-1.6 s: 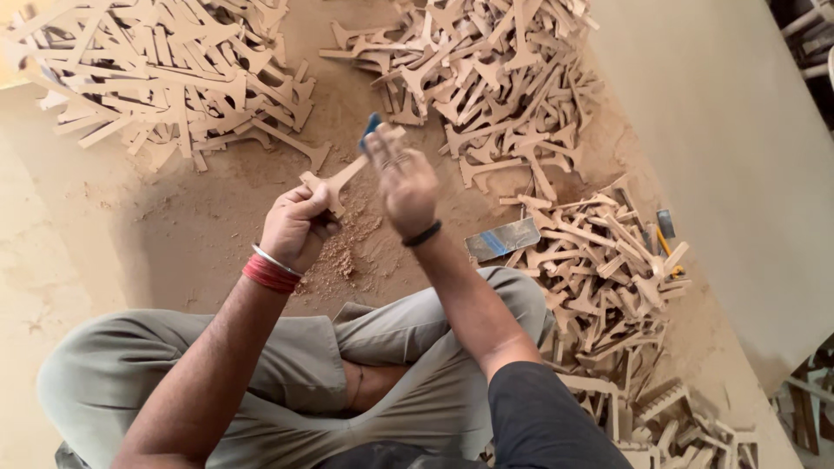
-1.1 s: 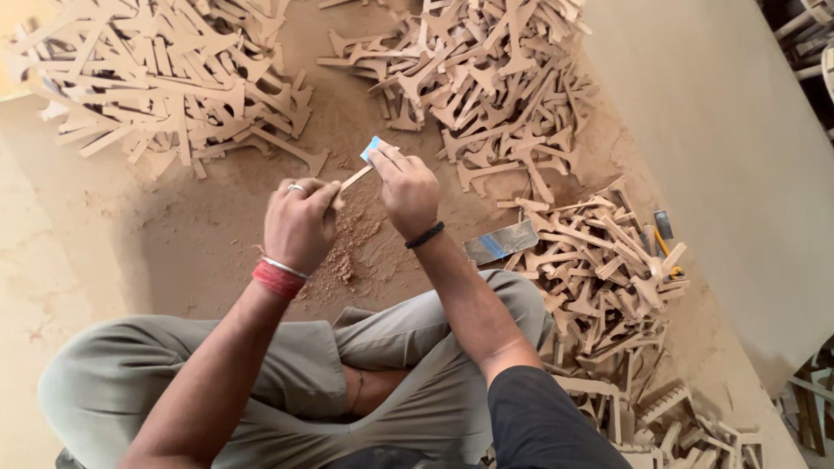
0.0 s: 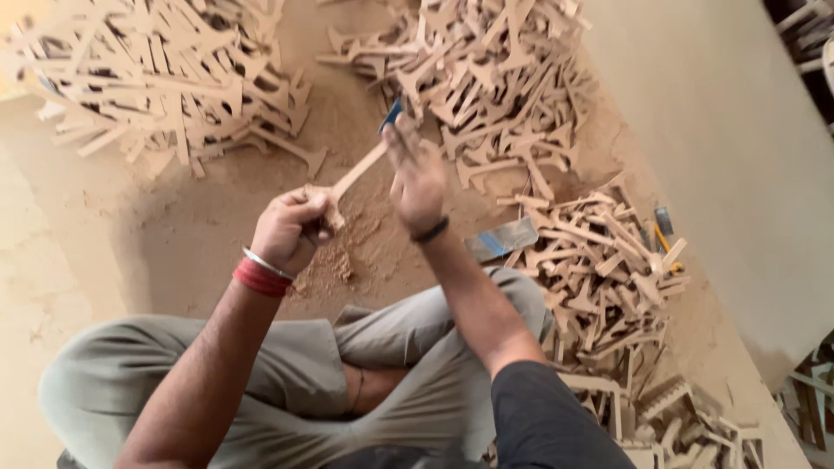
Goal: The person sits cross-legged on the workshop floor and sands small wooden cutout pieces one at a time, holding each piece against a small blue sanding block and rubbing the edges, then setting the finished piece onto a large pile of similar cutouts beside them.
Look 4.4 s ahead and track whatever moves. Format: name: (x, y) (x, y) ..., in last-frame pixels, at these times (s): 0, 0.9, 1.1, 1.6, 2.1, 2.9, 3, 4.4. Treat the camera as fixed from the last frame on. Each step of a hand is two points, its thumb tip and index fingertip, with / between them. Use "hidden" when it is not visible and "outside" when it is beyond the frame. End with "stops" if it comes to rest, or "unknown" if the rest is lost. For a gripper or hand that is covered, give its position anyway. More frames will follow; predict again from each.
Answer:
small blue sanding block: (392, 120) (365, 139) (365, 148) (319, 179) (307, 192) (333, 156) (305, 198) (359, 152)
T-shaped wooden cutout: (354, 173) (355, 174) (360, 170) (334, 178) (274, 170) (275, 173) (267, 174) (276, 167)
left hand: (318, 198)/(327, 198) (328, 200)/(337, 201) (327, 199)/(337, 198) (338, 230)/(344, 198) (296, 176)/(310, 168) (301, 174)/(313, 170) (298, 178)/(309, 173) (306, 178)/(316, 177)
right hand: (392, 180)/(388, 153) (364, 181)/(360, 164) (385, 174)/(379, 157) (340, 208)/(323, 191) (338, 214)/(317, 190) (345, 204)/(320, 183) (338, 210)/(313, 194) (380, 183)/(355, 161)

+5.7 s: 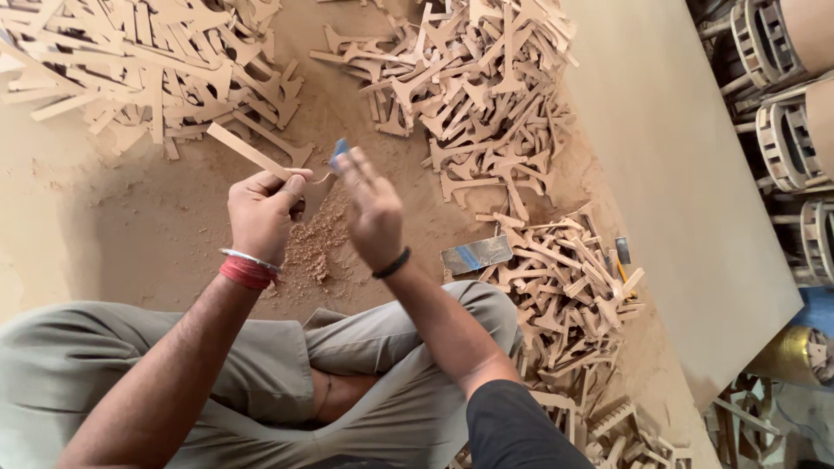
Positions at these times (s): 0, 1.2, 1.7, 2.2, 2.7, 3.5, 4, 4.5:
small blue sanding block: (340, 155) (331, 161) (305, 187) (321, 173) (298, 201) (327, 163) (299, 189) (284, 194)
T-shaped wooden cutout: (267, 163) (260, 159) (261, 171) (258, 165) (254, 157) (296, 178) (259, 164) (249, 164)
left hand: (297, 179)/(305, 176) (291, 169)/(303, 170) (287, 172)/(297, 174) (286, 171)/(299, 172) (285, 162)/(296, 159) (312, 187)/(313, 184) (286, 172)/(294, 169) (271, 170)/(289, 165)
right hand: (353, 187)/(338, 160) (359, 187)/(336, 166) (328, 205)/(309, 187) (334, 205)/(317, 184) (332, 205)/(313, 189) (350, 185)/(334, 157) (327, 219)/(304, 190) (318, 218)/(291, 191)

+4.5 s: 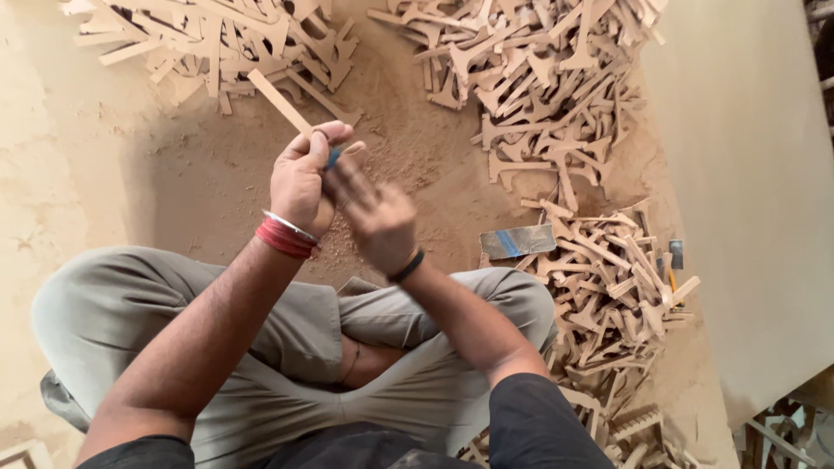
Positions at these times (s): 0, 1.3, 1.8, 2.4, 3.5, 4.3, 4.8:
small blue sanding block: (332, 159) (356, 148) (345, 163) (377, 127) (378, 128) (518, 107) (549, 119)
T-shaped wooden cutout: (300, 124) (307, 127) (315, 142) (301, 125) (361, 184) hidden hidden
left hand: (321, 132)/(339, 129) (334, 137)/(341, 128) (325, 139)/(342, 131) (327, 133)/(340, 122) (354, 211)/(370, 184) (429, 141)/(428, 126) (498, 125)/(496, 118)
right hand: (363, 186)/(339, 156) (369, 179)/(354, 153) (362, 179)/(349, 164) (380, 172)/(358, 153) (402, 162)/(383, 135) (527, 139)/(520, 99) (541, 139)/(552, 104)

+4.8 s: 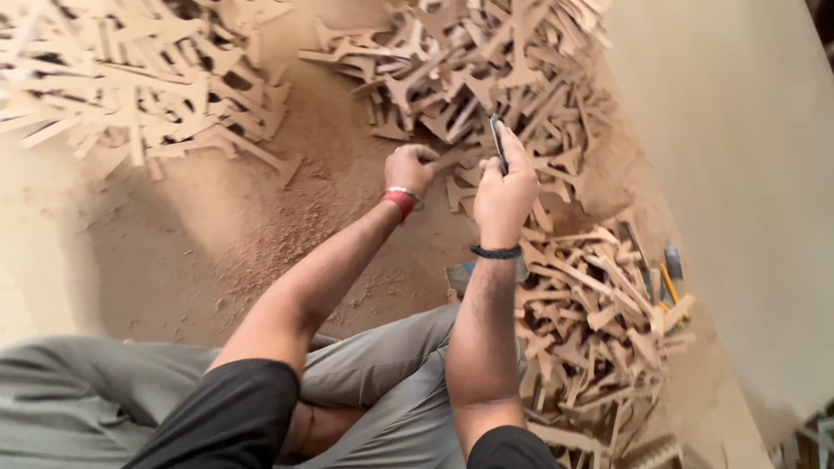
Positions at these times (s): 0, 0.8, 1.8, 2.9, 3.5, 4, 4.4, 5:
small blue sanding block: (498, 141) (286, 193) (288, 195) (322, 199) (343, 164) (287, 196) (333, 163) (306, 214)
T-shaped wooden cutout: (450, 160) (299, 204) (307, 194) (334, 203) (315, 212) (310, 197) (307, 203) (303, 227)
left hand: (449, 151)/(447, 143) (263, 219)/(264, 208) (269, 209)/(265, 198) (310, 223)/(315, 219) (290, 214)/(304, 218) (268, 197)/(285, 215) (271, 201)/(285, 211) (292, 221)/(295, 217)
right hand: (494, 162)/(498, 125) (324, 205)/(293, 178) (327, 219)/(294, 189) (343, 232)/(325, 199) (346, 210)/(330, 178) (321, 219)/(292, 191) (334, 215)/(313, 188) (330, 224)/(314, 205)

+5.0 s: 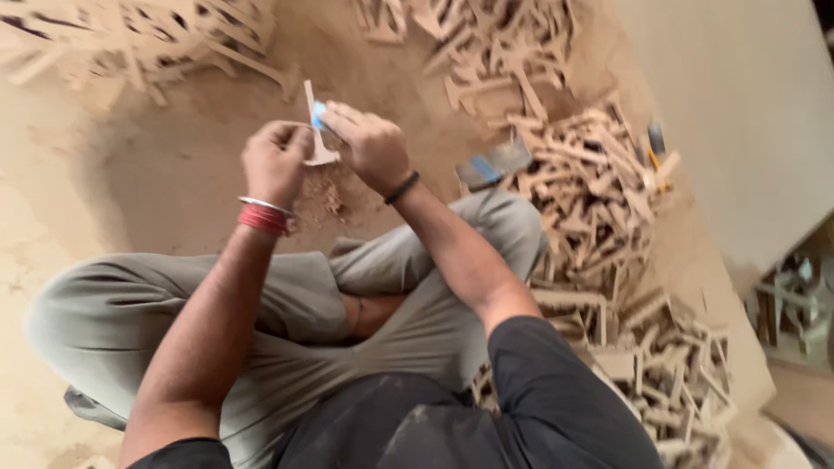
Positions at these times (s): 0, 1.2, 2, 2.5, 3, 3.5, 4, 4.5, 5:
small blue sanding block: (319, 116) (309, 108) (344, 78) (367, 64) (286, 130) (355, 68) (311, 102) (343, 89) (319, 114)
T-shaped wooden cutout: (317, 132) (331, 120) (343, 127) (263, 112) (247, 117) (256, 125) (267, 125) (284, 118) (291, 117)
left hand: (305, 127)/(306, 125) (299, 115)/(300, 116) (314, 148)/(294, 120) (263, 104)/(265, 102) (239, 99)/(244, 99) (237, 103)/(245, 103) (251, 105)/(255, 104) (287, 129)/(291, 120) (297, 125)/(298, 117)
right hand: (344, 124)/(325, 106) (329, 128)/(306, 99) (361, 106)/(342, 83) (379, 94)/(377, 53) (321, 146)/(284, 128) (359, 105)/(340, 74) (341, 118)/(323, 91) (354, 124)/(328, 92) (347, 130)/(321, 107)

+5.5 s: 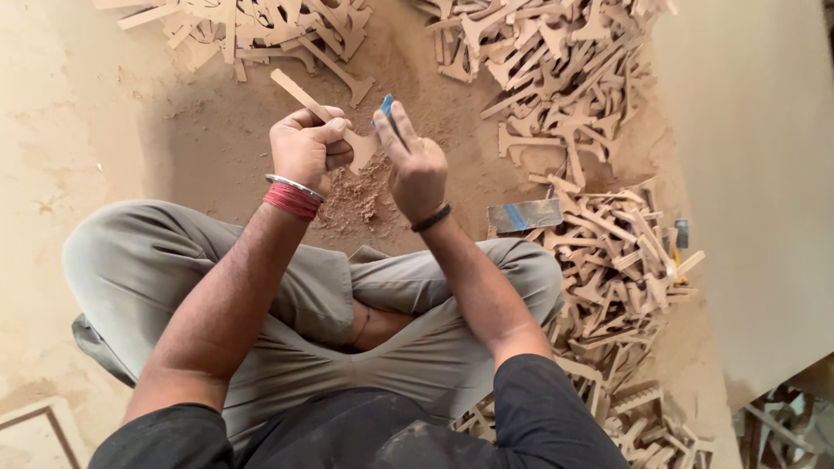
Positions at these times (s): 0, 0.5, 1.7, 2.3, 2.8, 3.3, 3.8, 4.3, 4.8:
small blue sanding block: (387, 111) (369, 128) (362, 161) (423, 96) (389, 125) (355, 152) (389, 104) (355, 137) (393, 119)
T-shaped wooden cutout: (326, 116) (325, 120) (353, 139) (331, 114) (345, 120) (308, 105) (328, 111) (326, 109) (335, 102)
left hand: (338, 121)/(337, 115) (338, 118)/(336, 111) (350, 138)/(356, 122) (349, 131)/(354, 121) (349, 136)/(356, 124) (333, 115)/(330, 105) (349, 122)/(346, 113) (345, 121)/(345, 109) (359, 140)/(360, 117)
right hand: (387, 154)/(366, 127) (392, 156)/(371, 135) (384, 167)/(373, 150) (425, 135)/(414, 103) (418, 155)/(397, 121) (379, 171)/(356, 153) (394, 150)/(376, 121) (389, 154)/(364, 133) (404, 151)/(390, 116)

